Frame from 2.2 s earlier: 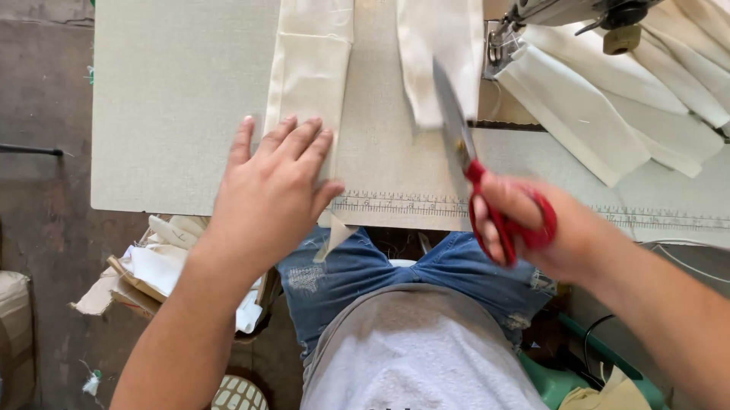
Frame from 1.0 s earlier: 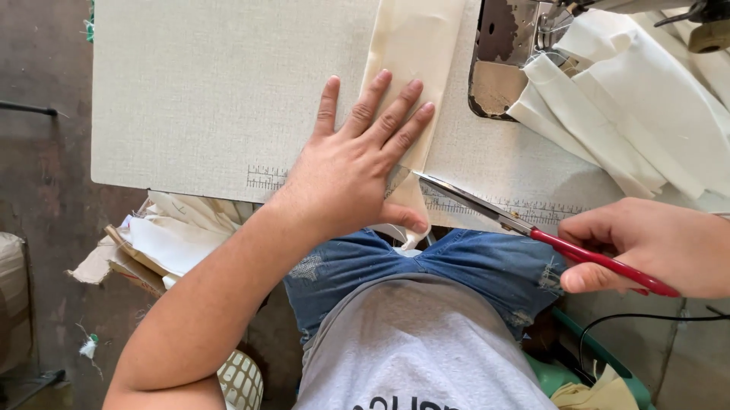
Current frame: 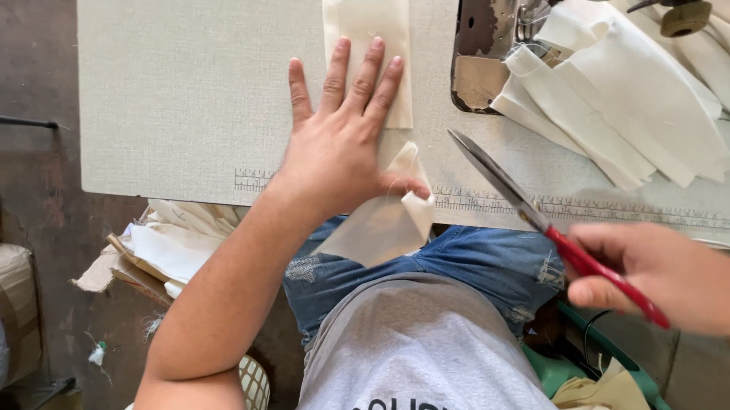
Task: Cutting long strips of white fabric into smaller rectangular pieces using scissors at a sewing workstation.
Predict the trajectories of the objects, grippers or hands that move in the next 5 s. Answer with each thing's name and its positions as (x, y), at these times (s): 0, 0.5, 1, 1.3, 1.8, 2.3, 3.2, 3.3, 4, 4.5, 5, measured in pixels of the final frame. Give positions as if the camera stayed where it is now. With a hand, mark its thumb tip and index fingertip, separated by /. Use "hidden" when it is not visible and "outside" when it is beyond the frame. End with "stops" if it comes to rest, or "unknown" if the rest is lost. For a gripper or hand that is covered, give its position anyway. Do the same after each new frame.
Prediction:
red-handled scissors: (552, 231) (655, 196) (545, 244) (506, 213) (495, 193) (503, 270) (530, 217) (524, 213) (524, 193) (611, 219) (534, 230)
long white fabric strip: (367, 51) (317, 50) (350, 78) (371, 90) (373, 94) (321, 43) (390, 82) (388, 83) (381, 74) (295, 29) (357, 81)
white fabric piece: (382, 222) (634, 97) (584, 107) hidden hidden hidden hidden hidden hidden hidden hidden
white fabric piece: hidden hidden (349, 228) (354, 238) (355, 237) (392, 213) (562, 145) (562, 145) (562, 145) hidden hidden
white fabric piece: hidden hidden hidden hidden hidden hidden (350, 238) (349, 237) (353, 232) (517, 114) (540, 102)
left hand: (434, 198)/(397, 57) (336, 158)/(340, 143) (380, 200)/(380, 117) (390, 203)/(399, 107) (392, 210)/(400, 98) (373, 93)/(344, 19) (406, 197)/(406, 120) (408, 197)/(409, 122) (417, 197)/(408, 94) (335, 72)/(323, 70) (376, 186)/(347, 97)
right hand: (555, 294)/(583, 295) (661, 218)/(657, 245) (563, 289)/(580, 291) (525, 260)/(570, 251) (514, 251)/(567, 218) (522, 320)/(541, 321) (550, 264)/(573, 262) (543, 262)/(566, 258) (544, 249)/(599, 226) (623, 261)/(624, 271) (540, 284)/(571, 288)

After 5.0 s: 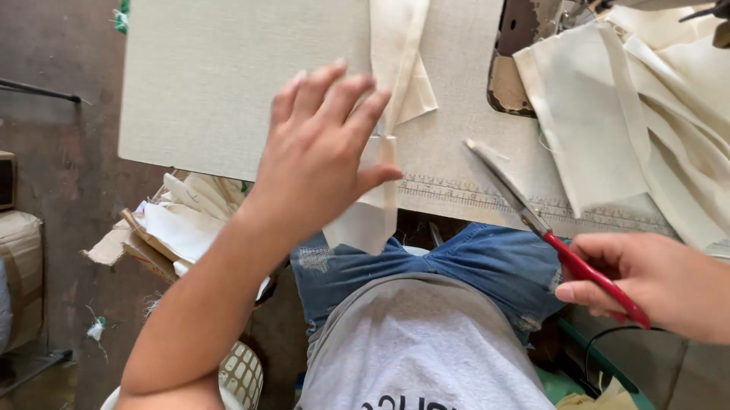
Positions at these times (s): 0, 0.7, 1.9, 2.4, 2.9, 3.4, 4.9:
red-handled scissors: (550, 237) (525, 191) (525, 213) (513, 197) (563, 245) (544, 234) (674, 302)
long white fabric strip: (394, 74) (416, 71) (382, 73) (380, 66) (351, 11) (373, 72) (375, 106)
white fabric piece: (367, 211) (362, 222) (560, 111) (560, 111) (560, 111) hidden hidden
white fabric piece: hidden hidden (366, 220) (374, 213) (512, 127) (549, 143) hidden
white fabric piece: hidden hidden hidden hidden hidden (357, 223) (557, 113)
left hand: (401, 179)/(382, 89) (425, 195)/(428, 69) (404, 191)/(413, 110) (416, 192)/(409, 74) (405, 96)/(394, 27) (399, 164)/(392, 107) (364, 265)/(349, 271)
right hand: (552, 290)/(583, 297) (538, 242)/(585, 233) (545, 262)/(588, 253) (528, 251)/(581, 236) (568, 288)/(569, 304) (552, 284)/(588, 287) (692, 364)/(695, 334)

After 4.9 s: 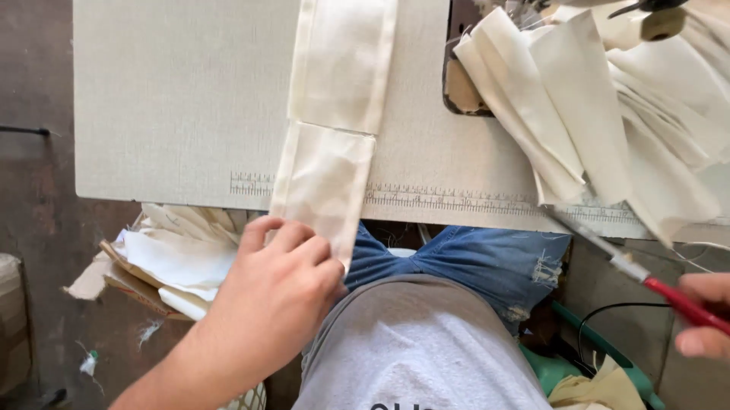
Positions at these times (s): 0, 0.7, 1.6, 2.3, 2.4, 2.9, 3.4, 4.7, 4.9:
red-handled scissors: (650, 281) (510, 206) (570, 256) (484, 199) (487, 193) (448, 238) (604, 261) (482, 234) (500, 246)
long white fabric strip: (333, 120) (378, 92) (307, 48) (349, 94) (353, 93) (297, 42) (291, 124) (307, 69) (310, 60)
white fabric piece: (322, 188) (337, 240) (512, 130) (493, 122) (493, 122) (493, 122) hidden hidden hidden
white fabric piece: hidden hidden hidden (312, 226) (314, 229) (338, 194) (481, 151) (451, 157) (451, 157)
white fabric piece: hidden hidden hidden hidden hidden hidden (291, 188) (380, 187) (358, 206)
left hand: (337, 280)/(323, 287) (403, 195)/(395, 126) (305, 174)/(312, 180) (374, 180)/(373, 103) (375, 180)/(374, 104) (388, 80)/(326, 6) (327, 288)/(323, 247) (393, 138)/(329, 51) (388, 166)/(343, 35)
right hand: (672, 341)/(673, 310) (530, 256)/(564, 247) (569, 303)/(592, 315) (495, 242)/(546, 239) (502, 239)/(542, 232) (462, 283)/(481, 289) (618, 320)/(630, 317) (493, 271)/(506, 285) (520, 299)/(519, 292)

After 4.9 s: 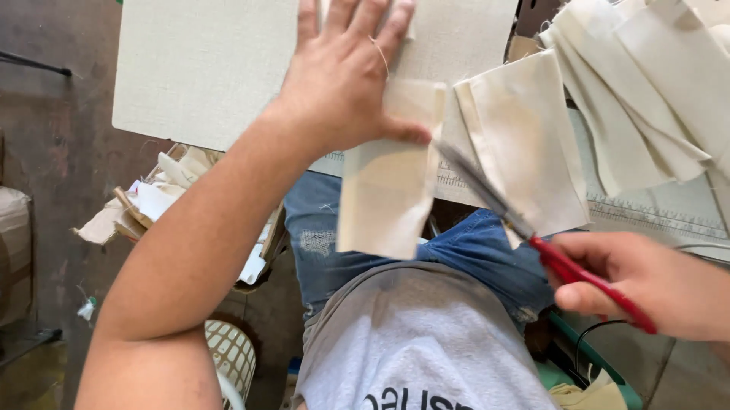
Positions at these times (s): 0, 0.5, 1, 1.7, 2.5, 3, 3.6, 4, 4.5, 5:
red-handled scissors: (535, 240) (497, 182) (595, 229) (534, 195) (515, 250) (580, 271) (524, 180) (529, 166) (622, 216) (535, 204)
long white fabric strip: (371, 17) (385, 23) (336, 8) (374, 53) (391, 10) (364, 105) (405, 72) (393, 50) (335, 19) (364, 72)
white fabric piece: (525, 142) (525, 142) (547, 114) hidden hidden hidden hidden hidden hidden hidden
white fabric piece: (390, 182) (357, 195) (493, 133) (550, 121) hidden hidden hidden hidden hidden hidden
white fabric piece: hidden hidden hidden (337, 200) (435, 167) (549, 105) (549, 105) (549, 105) hidden hidden
white fabric piece: hidden hidden hidden hidden hidden (346, 161) (341, 205) (352, 199) (531, 108) (536, 101)
left hand: (433, 142)/outside (402, 198)/(413, 21) (404, 111)/outside (402, 155)/(407, 62) (483, 65)/outside (384, 260)/(366, 214) (404, 179)/(431, 83) (423, 168)/(422, 35) (334, 111)/(361, 86) (400, 160)/(413, 68)
right hand: (552, 295)/(548, 289) (501, 234)/(526, 240) (606, 271)/(595, 262) (540, 244)/(582, 248) (523, 301)/(548, 310) (588, 330)/(619, 325) (538, 235)/(593, 218) (533, 227)/(602, 210) (623, 266)/(622, 276) (548, 262)/(592, 249)

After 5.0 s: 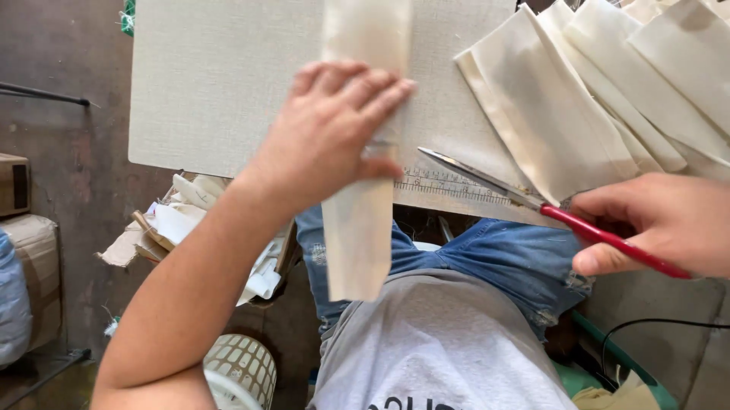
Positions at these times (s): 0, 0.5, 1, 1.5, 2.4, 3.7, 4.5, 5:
red-handled scissors: (545, 208) (519, 204) (532, 239) (538, 232) (499, 255) (562, 203) (634, 216) (543, 214)
long white fabric strip: (365, 91) (403, 75) (346, 17) (334, 83) (375, 33) (457, 84) (354, 64) (403, 55)
white fabric piece: (358, 228) (364, 224) (458, 148) (517, 123) (517, 123) hidden hidden hidden
white fabric piece: hidden hidden hidden (346, 231) (418, 183) (528, 143) hidden hidden
white fabric piece: hidden hidden hidden hidden hidden (381, 222) (513, 132) (515, 211)
white fabric piece: hidden hidden hidden hidden hidden hidden (359, 98) (360, 197)
left hand: (406, 174)/(413, 83) (416, 199)/(437, 91) (444, 41)/outside (372, 139)/(369, 103) (443, 75)/(382, 1) (426, 212)/(478, 102) (408, 230)/(373, 186) (398, 178)/(426, 73)
right hand: (563, 267)/(608, 252) (542, 269)/(593, 244) (537, 289)/(573, 295) (546, 283)/(570, 288) (512, 306)/(553, 313) (582, 263)/(638, 244) (632, 279)/(656, 277) (557, 265)/(604, 266)

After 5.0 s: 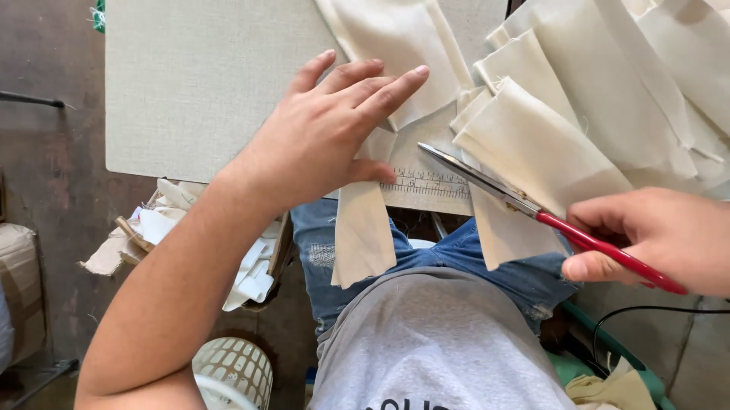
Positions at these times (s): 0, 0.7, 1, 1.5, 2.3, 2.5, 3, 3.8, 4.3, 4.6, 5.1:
red-handled scissors: (542, 215) (523, 191) (514, 183) (682, 274) outside outside outside outside stops
long white fabric strip: (399, 57) (403, 51) (417, 49) (424, 15) outside stops
white fabric piece: (513, 211) (513, 211) (513, 211) (513, 211) (498, 207) (480, 184) (480, 184) (426, 129) hidden hidden hidden
white fabric piece: (363, 222) (360, 190) (381, 190) (406, 155) (553, 123) (553, 123) (361, 147) (367, 330) hidden hidden (459, 109)
left hand: (393, 182)/(421, 74) (393, 189)/(423, 62) (389, 188)/(433, 65) (389, 88)/(378, 4) (509, 189)/(507, 137) (465, 132)/(467, 91) (347, 131)/(338, 114) (303, 267)/(273, 270) (447, 60)/(419, 26) (353, 195)/(324, 161) (413, 141)/(389, 137)
right hand: (556, 266)/(603, 266) (536, 251)/(597, 232) (528, 245)/(595, 221) (660, 336)/(683, 328) outside (719, 306)/outside (704, 177)/(727, 172) (402, 187)/(400, 165) (603, 75)/(638, 46) (449, 205)/(470, 161) (528, 124)/(495, 111)

